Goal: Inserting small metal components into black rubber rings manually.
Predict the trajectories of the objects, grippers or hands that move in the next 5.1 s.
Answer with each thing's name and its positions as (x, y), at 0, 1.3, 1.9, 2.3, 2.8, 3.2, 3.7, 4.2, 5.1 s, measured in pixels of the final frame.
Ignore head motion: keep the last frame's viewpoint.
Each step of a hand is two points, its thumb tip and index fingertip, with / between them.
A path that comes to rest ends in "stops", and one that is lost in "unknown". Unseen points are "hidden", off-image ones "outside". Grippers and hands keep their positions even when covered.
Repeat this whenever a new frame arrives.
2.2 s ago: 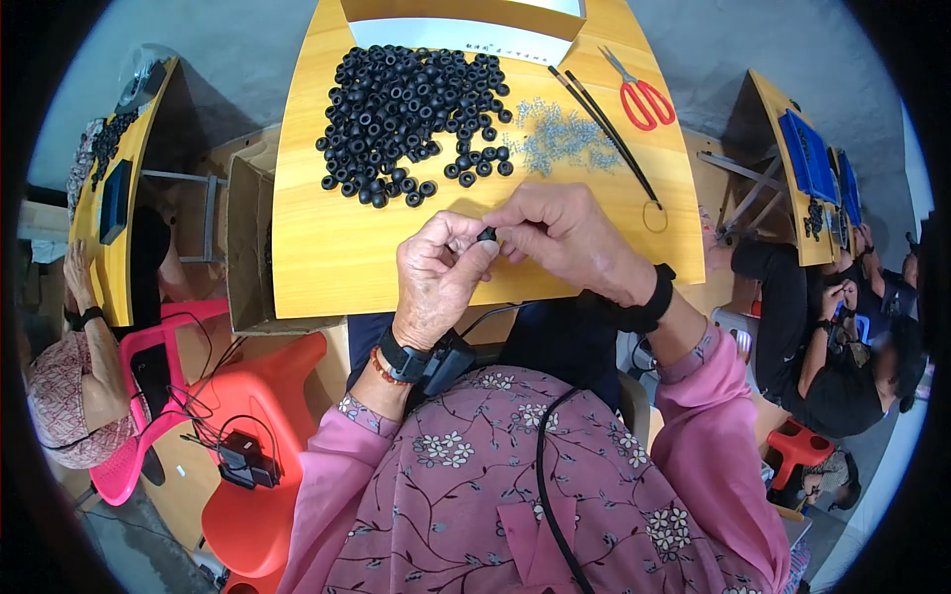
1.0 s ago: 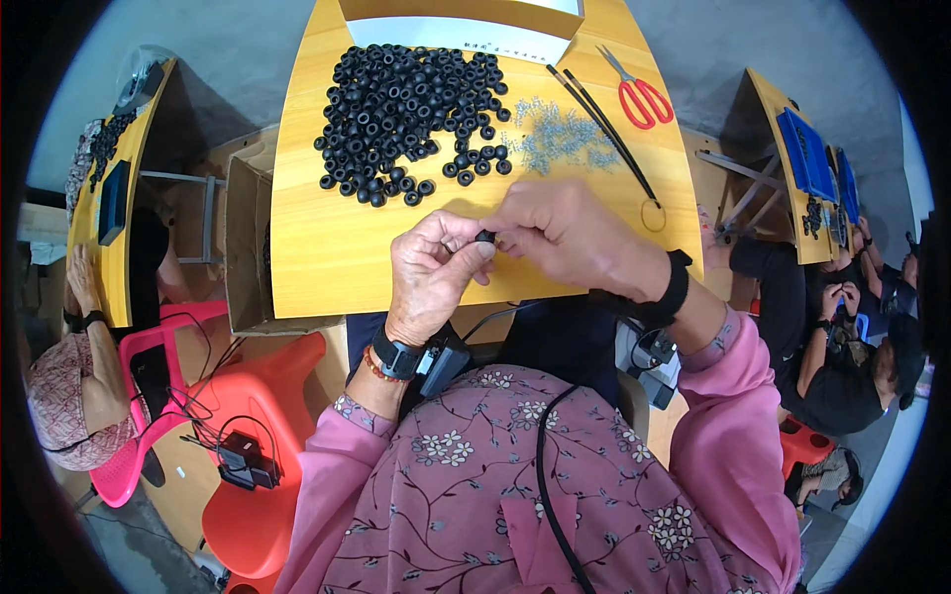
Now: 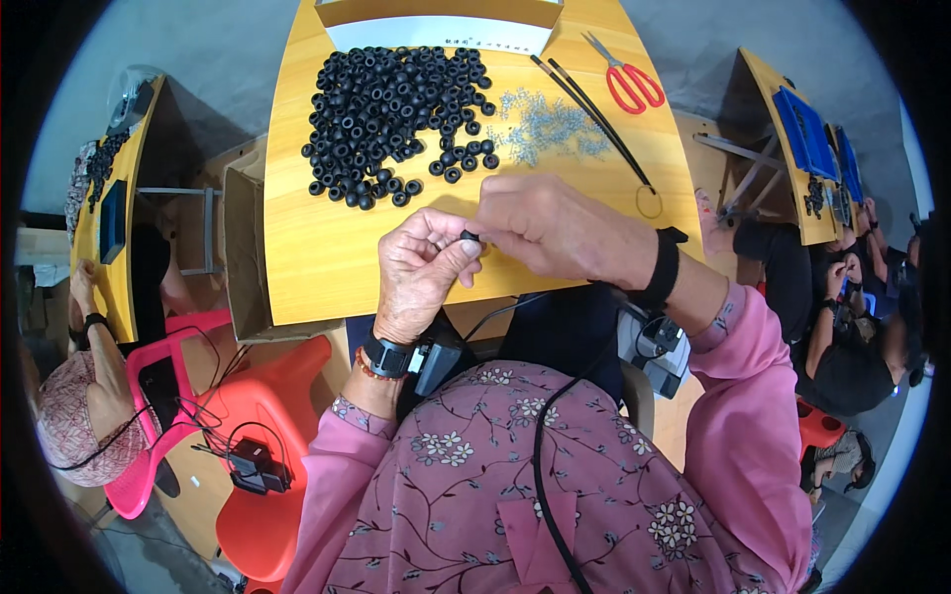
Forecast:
black rubber ring: (470, 238) (460, 233) (463, 231) (474, 235) (475, 235) (475, 234) (475, 231) (469, 230) (358, 234)
left hand: (472, 241)/(468, 231) (463, 235)/(460, 231) (460, 232)/(456, 233) (461, 227)/(466, 232) (475, 238)/(474, 248) (475, 238)/(477, 249) (469, 232)/(474, 240) (470, 230)/(474, 242) (345, 242)/(350, 237)
right hand: (492, 239)/(494, 234) (492, 246)/(462, 221) (472, 258)/(469, 226) (478, 264)/(489, 238) (490, 261)/(499, 240) (491, 258)/(496, 243) (477, 250)/(475, 225) (483, 256)/(485, 241) (588, 162)/(588, 156)

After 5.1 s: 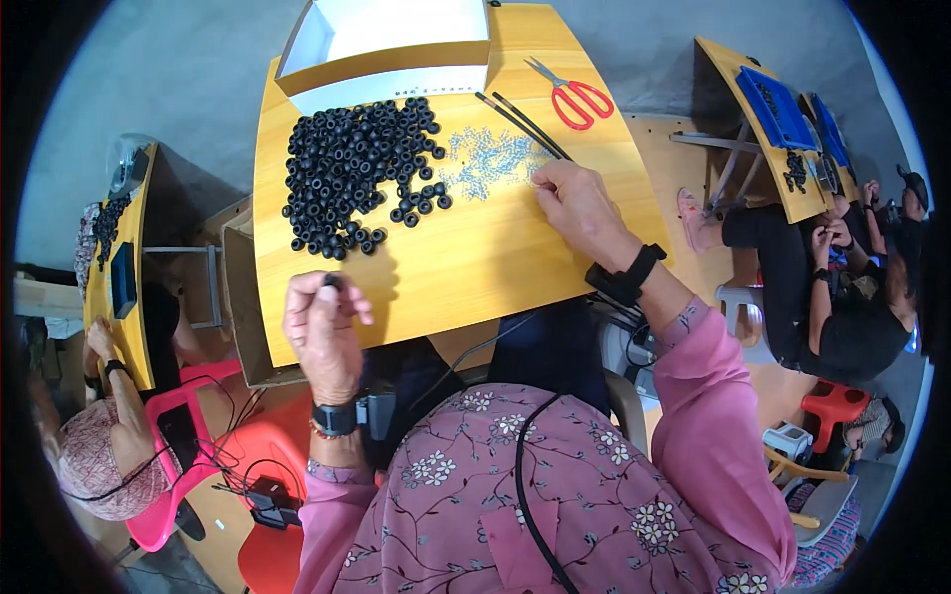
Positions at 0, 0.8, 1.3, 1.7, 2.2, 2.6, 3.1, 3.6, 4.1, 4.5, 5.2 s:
black rubber ring: (333, 282) (219, 330) hidden hidden hidden hidden hidden hidden hidden hidden hidden
black rubber ring: (377, 235) (377, 235) (377, 235) (378, 234) (385, 234) (422, 273) (417, 273) (413, 273) stops
small metal component: hidden hidden hidden hidden (502, 236) (459, 248) (418, 269) stops
left hand: (323, 290)/(327, 285) (221, 331)/(216, 325) (322, 260)/(315, 244) (371, 243)/(372, 228) (384, 247)/(376, 236) (431, 282)/(415, 266) stops
right hand: (542, 187)/(542, 180) (530, 187)/(531, 184) (527, 196)/(533, 197) (508, 243)/(509, 244) (510, 236)/(500, 235) (468, 245)/(458, 242) (428, 263)/(420, 261) (438, 287)/(407, 268) (388, 210)/(375, 202) (399, 218)/(388, 214) (394, 216)/(386, 210)

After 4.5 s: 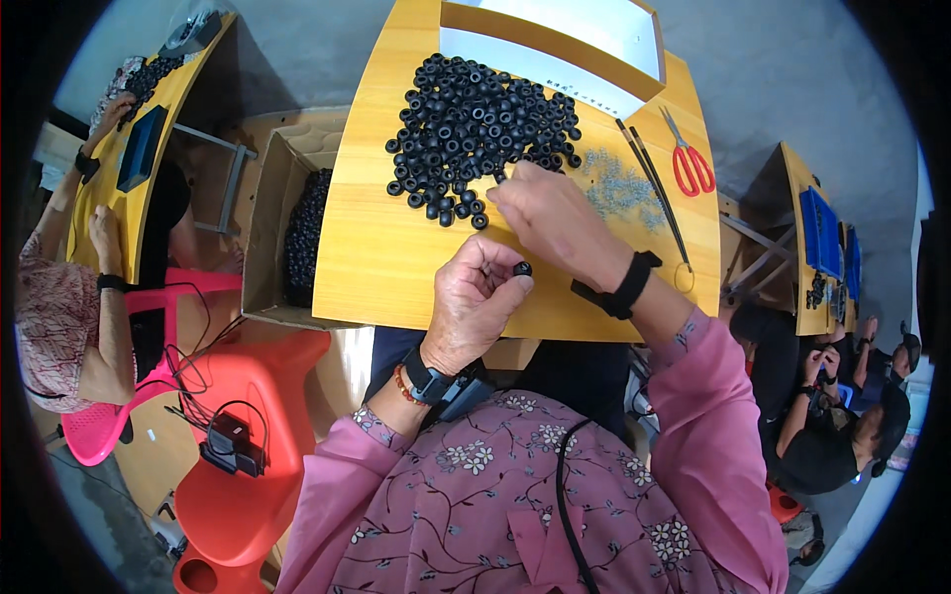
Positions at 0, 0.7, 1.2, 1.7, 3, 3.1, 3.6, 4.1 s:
small black rubber ring: hidden hidden (546, 233) (561, 267) (536, 266) stops
right hand: (512, 206)/(501, 197) (505, 201)/(498, 191) (545, 247)/(544, 231) (557, 273)/(555, 259) (552, 275)/(544, 260) (556, 283)/(543, 260) (554, 284)/(534, 266) (547, 289)/(533, 255)

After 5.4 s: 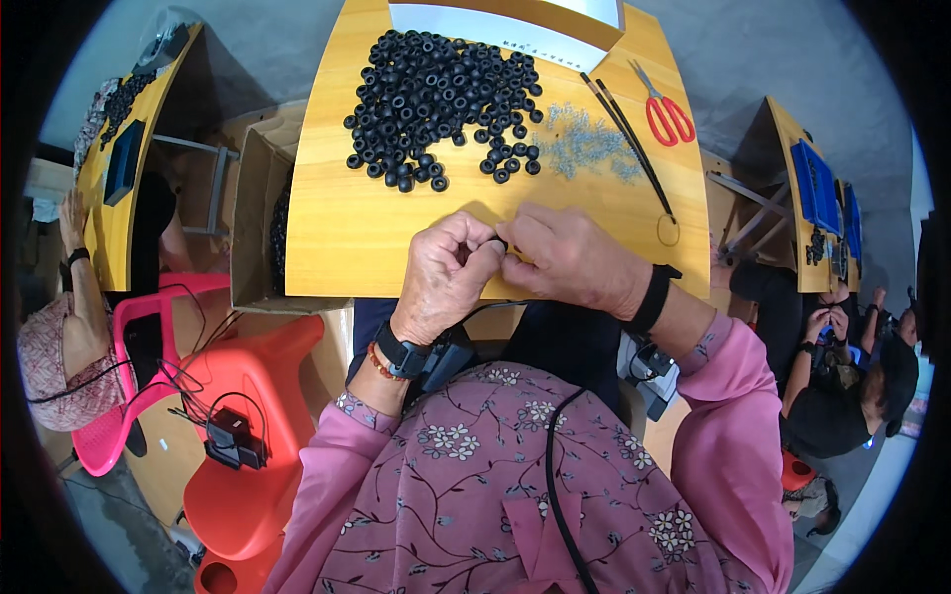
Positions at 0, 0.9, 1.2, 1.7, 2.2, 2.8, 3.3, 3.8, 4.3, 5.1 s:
black rubber ring: (496, 242) (495, 235) (495, 232) (496, 233) (494, 235) (487, 232) (486, 232) (483, 229) stops
small black rubber ring: hidden (501, 232) (500, 229) (502, 231) hidden hidden hidden hidden (499, 209) (493, 211)
left hand: (495, 244)/(494, 247) (491, 237)/(492, 242) (491, 235)/(492, 240) (496, 236)/(493, 239) (492, 238)/(491, 241) (487, 232)/(488, 239) (485, 231)/(483, 237) (484, 226)/(485, 227) (478, 219)/(485, 217) (474, 221)/(481, 211)
right hand: (510, 258)/(519, 242) (500, 252)/(497, 222) (501, 251)/(504, 228) (503, 250)/(508, 230) (507, 253)/(514, 240) (495, 252)/(504, 236) (488, 254)/(499, 233) (492, 250)/(491, 223) (506, 213)/(497, 210) (509, 214)/(496, 206)

